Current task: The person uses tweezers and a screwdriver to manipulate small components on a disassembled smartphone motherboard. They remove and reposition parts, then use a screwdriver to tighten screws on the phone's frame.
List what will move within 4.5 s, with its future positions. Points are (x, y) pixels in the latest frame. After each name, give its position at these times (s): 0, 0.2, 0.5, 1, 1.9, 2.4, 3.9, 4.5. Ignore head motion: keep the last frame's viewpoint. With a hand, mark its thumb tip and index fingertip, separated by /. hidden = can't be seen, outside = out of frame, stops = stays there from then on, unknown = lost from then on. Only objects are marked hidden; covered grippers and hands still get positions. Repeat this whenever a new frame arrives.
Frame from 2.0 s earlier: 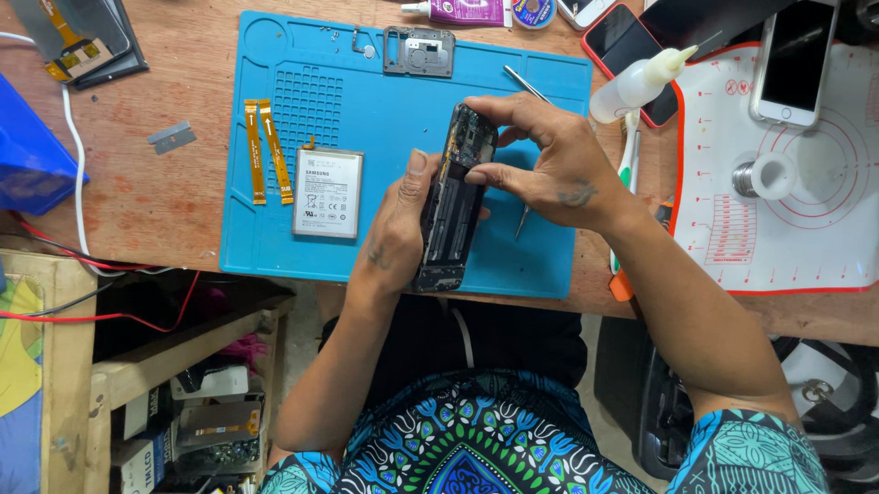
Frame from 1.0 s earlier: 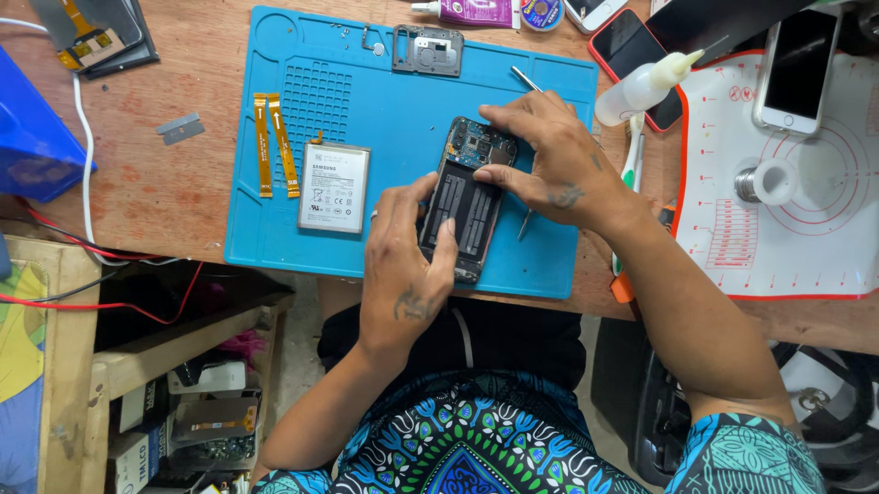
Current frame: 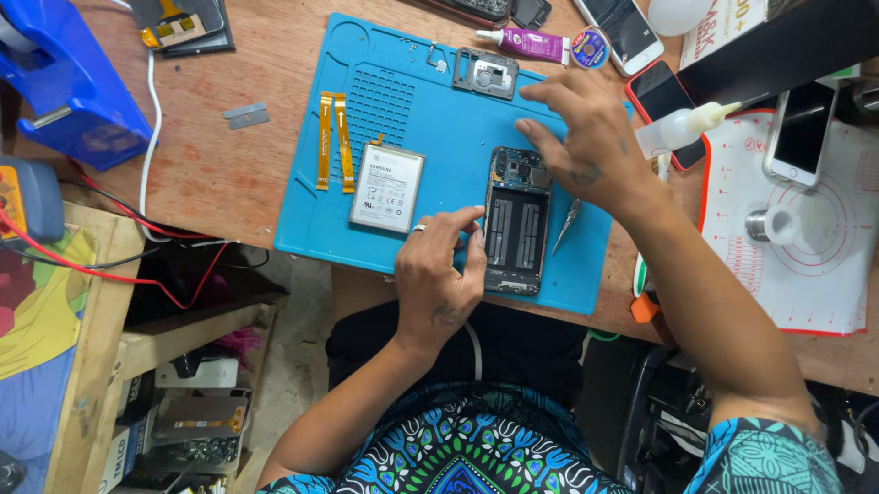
black plastic motherboard cover: (485, 73) (485, 73) (482, 65) (484, 66) (525, 165) (520, 169) (483, 99) (489, 96)
left hand: (477, 236)/(480, 210) (472, 233)/(474, 208) (475, 232)/(477, 207) (476, 230)/(478, 206) (477, 233)/(475, 205) (477, 233)/(477, 203) (316, 185)/(306, 171) (319, 170)/(305, 147)
right hand: (522, 127)/(525, 95) (498, 96)/(507, 51) (486, 93)/(508, 58) (495, 96)/(523, 49) (552, 163)/(559, 144) (545, 170)/(554, 150) (491, 125)/(498, 122) (574, 154)/(590, 140)

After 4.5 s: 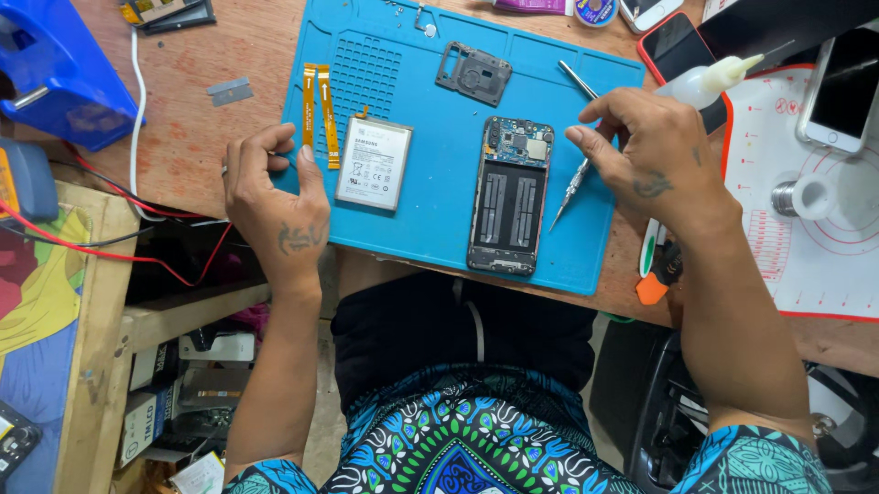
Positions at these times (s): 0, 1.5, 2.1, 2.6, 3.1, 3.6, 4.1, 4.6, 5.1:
precision screwdriver with red cap: (578, 177) (607, 153) (589, 254) (591, 250) (594, 256) (583, 263) (587, 259) (583, 259) (580, 262)
left hand: (307, 155)/(291, 132) (469, 266)/(450, 236) (510, 275)/(499, 248) stops
right hand: (570, 135)/(589, 120) (612, 139)/(668, 69) (582, 259)/(619, 239) (571, 248)/(619, 230) (578, 248)/(630, 243) (558, 266)/(605, 252) (560, 268)/(619, 245) (554, 263)/(612, 242) (551, 259)/(597, 242)

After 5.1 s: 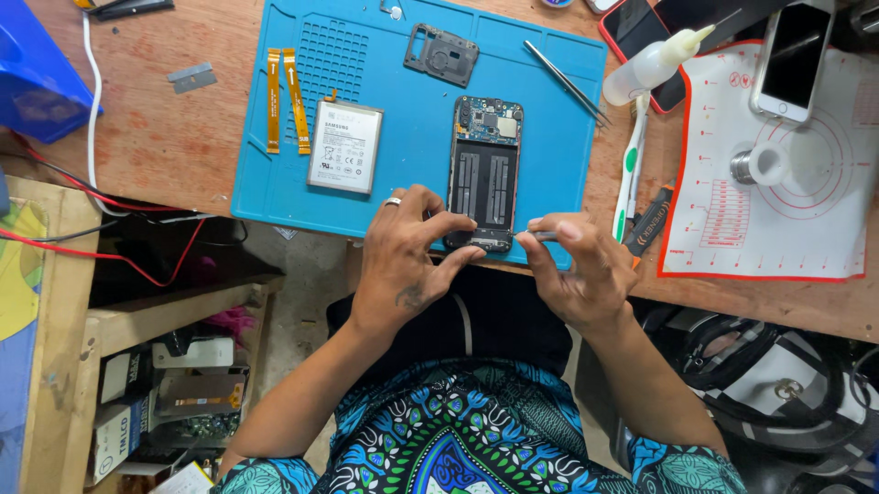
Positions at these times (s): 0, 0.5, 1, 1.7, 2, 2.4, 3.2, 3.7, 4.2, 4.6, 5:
precision screwdriver with red cap: (547, 235) (543, 232) (529, 229) (554, 229) (553, 222) (555, 226) (586, 220) (566, 230) (562, 224) (583, 226) (562, 241)
left hand: (481, 257)/(467, 228) (479, 256)/(466, 228) (493, 260)/(489, 230) (511, 257)/(509, 233) (515, 248)/(512, 234) (516, 247)/(513, 237) (515, 240)/(507, 232) (512, 259)/(508, 233) (516, 246)/(509, 235) (502, 211)/(492, 206) (497, 214)/(491, 209)
right hand: (522, 236)/(562, 214) (537, 232)/(561, 210) (524, 246)/(556, 213) (547, 234)/(581, 199) (541, 237)/(578, 192) (539, 252)/(583, 201) (579, 227)/(639, 188) (555, 239)/(595, 201) (559, 233)/(601, 195) (576, 234)/(631, 197) (552, 252)/(594, 215)

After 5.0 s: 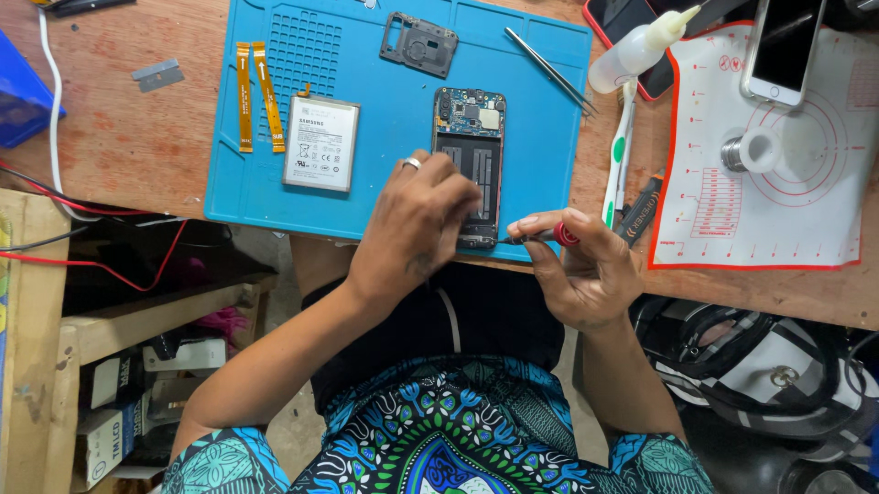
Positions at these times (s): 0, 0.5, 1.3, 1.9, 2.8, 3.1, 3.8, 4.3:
precision screwdriver with red cap: (541, 236) (536, 232) (528, 256) (524, 250) (523, 242) (521, 246) (530, 237) (524, 237)
left hand: (476, 208)/(469, 203) (481, 254)/(478, 225) (483, 252)/(477, 227) (482, 253)/(477, 226) (488, 256)/(490, 233) stops
right hand: (531, 247)/(572, 209) (514, 241)/(564, 212) (520, 259)/(554, 245) (505, 255)/(542, 237) (510, 247)/(538, 224) (517, 252)/(541, 228) (533, 243)/(561, 212) (522, 255)/(553, 214)

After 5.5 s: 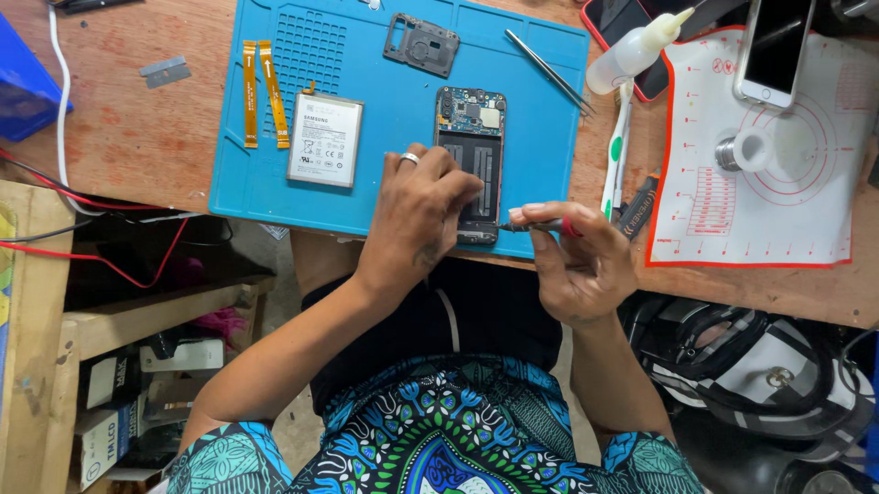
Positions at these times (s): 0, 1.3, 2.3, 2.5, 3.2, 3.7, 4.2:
precision screwdriver with red cap: (536, 226) (497, 217) (498, 222) (502, 216) (540, 208) (509, 221) (492, 223)
left hand: (470, 195)/(475, 189) (474, 251)/(471, 222) (479, 254)/(475, 222) (479, 247)/(476, 222) (476, 218)/(474, 215) (465, 253)/(457, 214) (464, 251)/(454, 221)
right hand: (537, 233)/(577, 203) (497, 236)/(512, 205) (494, 236)/(533, 195) (504, 237)/(536, 196) (539, 214)/(588, 184) (501, 231)/(539, 205) (484, 232)/(518, 205)

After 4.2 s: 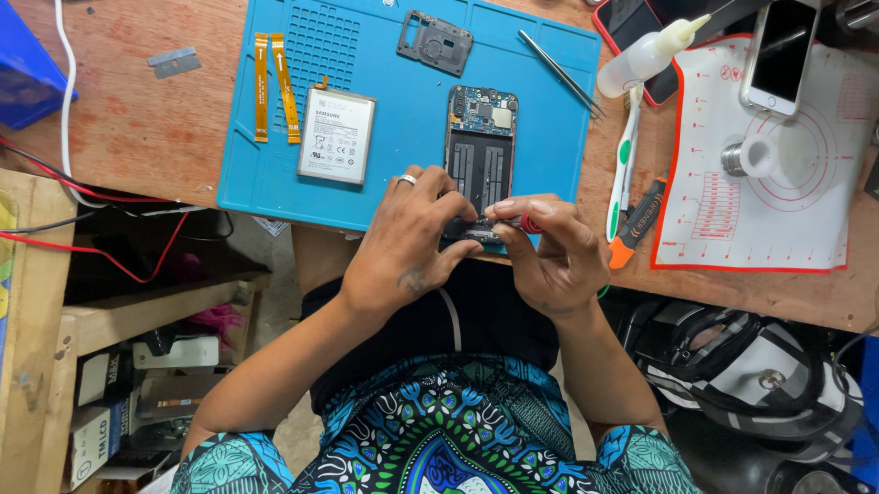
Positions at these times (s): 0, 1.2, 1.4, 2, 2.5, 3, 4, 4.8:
precision screwdriver with red cap: (507, 221) (501, 219) (499, 216) (501, 214) (500, 215) (522, 210) (516, 212) (524, 212)
left hand: (474, 249)/(466, 219) (477, 247)/(468, 220) (477, 251)/(467, 218) (475, 251)/(467, 221) (477, 250)/(467, 219) (474, 240)/(467, 220) (466, 248)/(462, 216) (466, 230)/(461, 223)
right hand: (497, 230)/(534, 203) (491, 230)/(520, 195) (488, 234)/(520, 193) (490, 225)/(527, 190) (493, 240)/(526, 191) (526, 219)/(563, 181) (511, 224)/(543, 189) (537, 218)/(559, 188)

